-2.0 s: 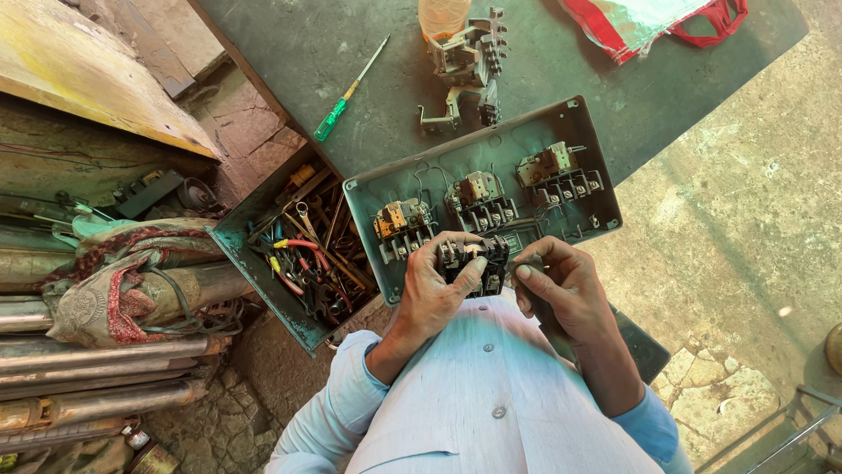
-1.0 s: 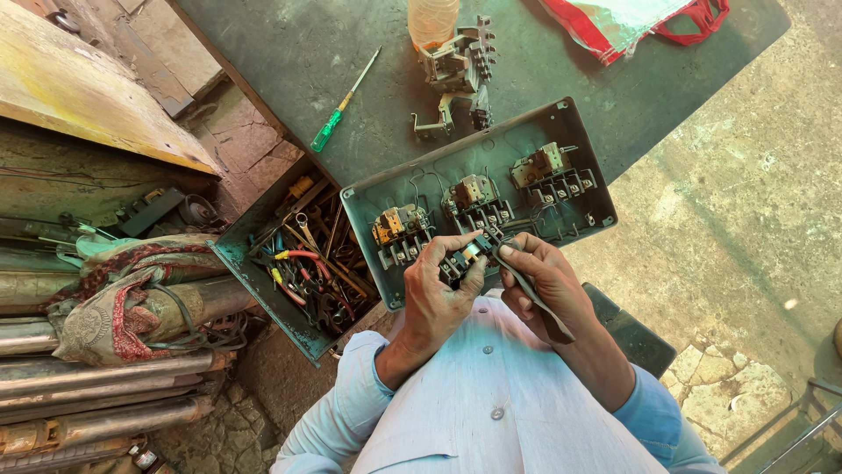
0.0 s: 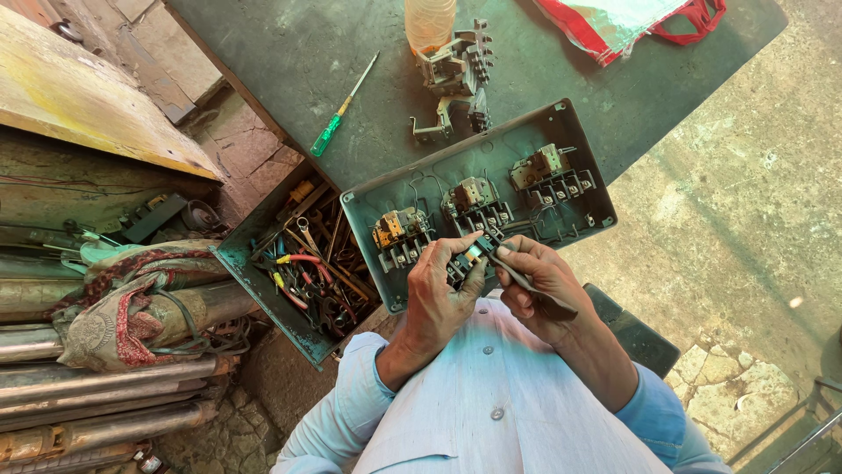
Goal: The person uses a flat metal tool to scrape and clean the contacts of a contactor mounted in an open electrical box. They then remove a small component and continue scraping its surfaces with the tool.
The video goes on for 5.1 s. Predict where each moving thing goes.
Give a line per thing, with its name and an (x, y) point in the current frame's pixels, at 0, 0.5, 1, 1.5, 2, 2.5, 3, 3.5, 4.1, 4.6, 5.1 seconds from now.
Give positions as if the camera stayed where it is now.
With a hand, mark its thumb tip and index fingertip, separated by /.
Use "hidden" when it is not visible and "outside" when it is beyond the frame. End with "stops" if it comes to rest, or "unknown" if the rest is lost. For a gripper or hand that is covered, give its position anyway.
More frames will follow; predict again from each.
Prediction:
flat grey scraping tool: (533, 290) (530, 287) (525, 288) (518, 293) (511, 288) (509, 287) (508, 287) (504, 290) (507, 285) (506, 290) (505, 294)

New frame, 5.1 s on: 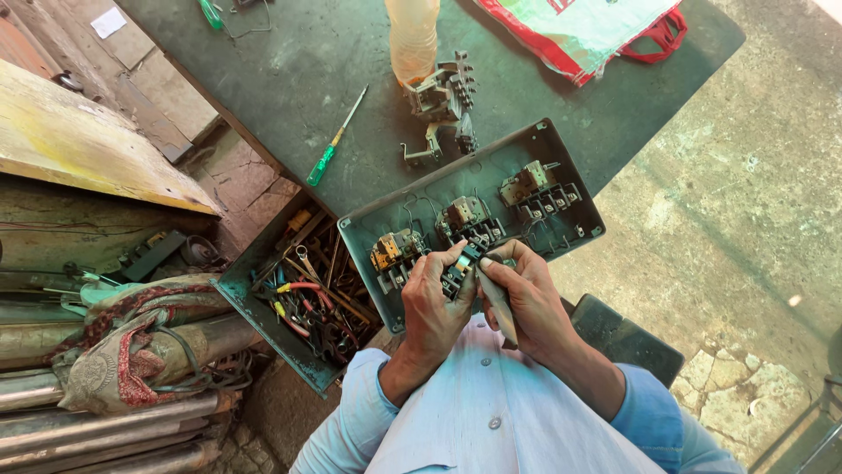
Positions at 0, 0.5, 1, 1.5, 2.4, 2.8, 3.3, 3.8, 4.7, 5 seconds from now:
flat grey scraping tool: (499, 303) (498, 299) (499, 295) (501, 297) (502, 300) (522, 297) (536, 288) (539, 297) (517, 295) (515, 296)
left hand: (478, 269)/(459, 247) (477, 269)/(459, 246) (477, 269)/(459, 245) (477, 269)/(459, 245) (474, 268)/(456, 247) (466, 259)/(455, 251) (454, 257)/(453, 249) (456, 260)/(455, 250) (479, 269)/(465, 246) (482, 271)/(466, 244)
right hand: (490, 255)/(494, 258) (489, 255)/(494, 259) (490, 256)/(493, 259) (490, 255)/(495, 259) (493, 256)/(497, 259) (508, 250)/(513, 257) (528, 246)/(527, 251) (527, 249)/(527, 252) (501, 251)/(499, 257) (498, 254)/(499, 254)

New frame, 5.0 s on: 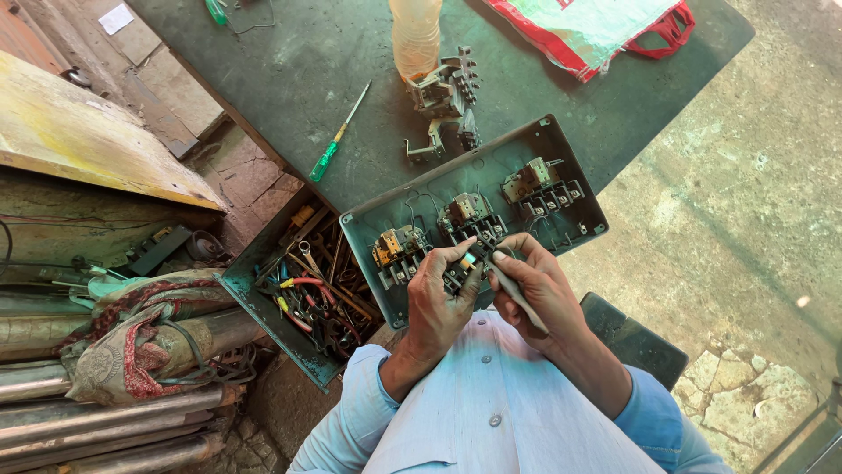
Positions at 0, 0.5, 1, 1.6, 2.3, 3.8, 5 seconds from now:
flat grey scraping tool: (517, 294) (513, 297) (508, 302) (502, 305) (501, 308) (508, 304) (501, 302)

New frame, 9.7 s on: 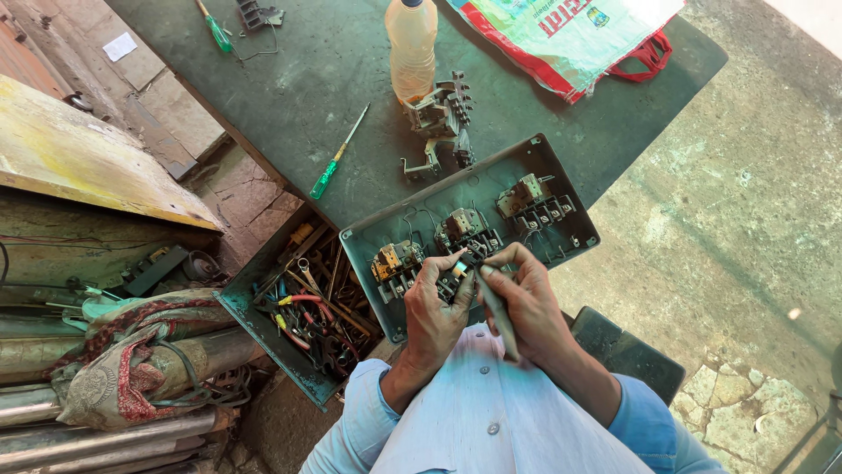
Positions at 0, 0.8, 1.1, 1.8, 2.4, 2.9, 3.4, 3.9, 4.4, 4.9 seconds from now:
small black contactor block: (459, 271) (459, 271) (462, 269) (470, 288) (480, 286) (477, 280) stops
flat grey scraping tool: (497, 309) (497, 313) (527, 302) (541, 284) (554, 281) hidden hidden hidden hidden hidden
left hand: (476, 275)/(459, 255) (476, 275)/(459, 255) (471, 270)/(457, 260) (458, 269)/(457, 256) (480, 277)/(471, 266) (487, 279)/(473, 264) (492, 279)/(476, 264) (492, 279)/(477, 264) stops
right hand: (488, 267)/(490, 265) (489, 270)/(492, 267) (525, 259)/(527, 254) (538, 251)/(538, 242) (523, 275)/(521, 265) (514, 289)/(507, 275) stops

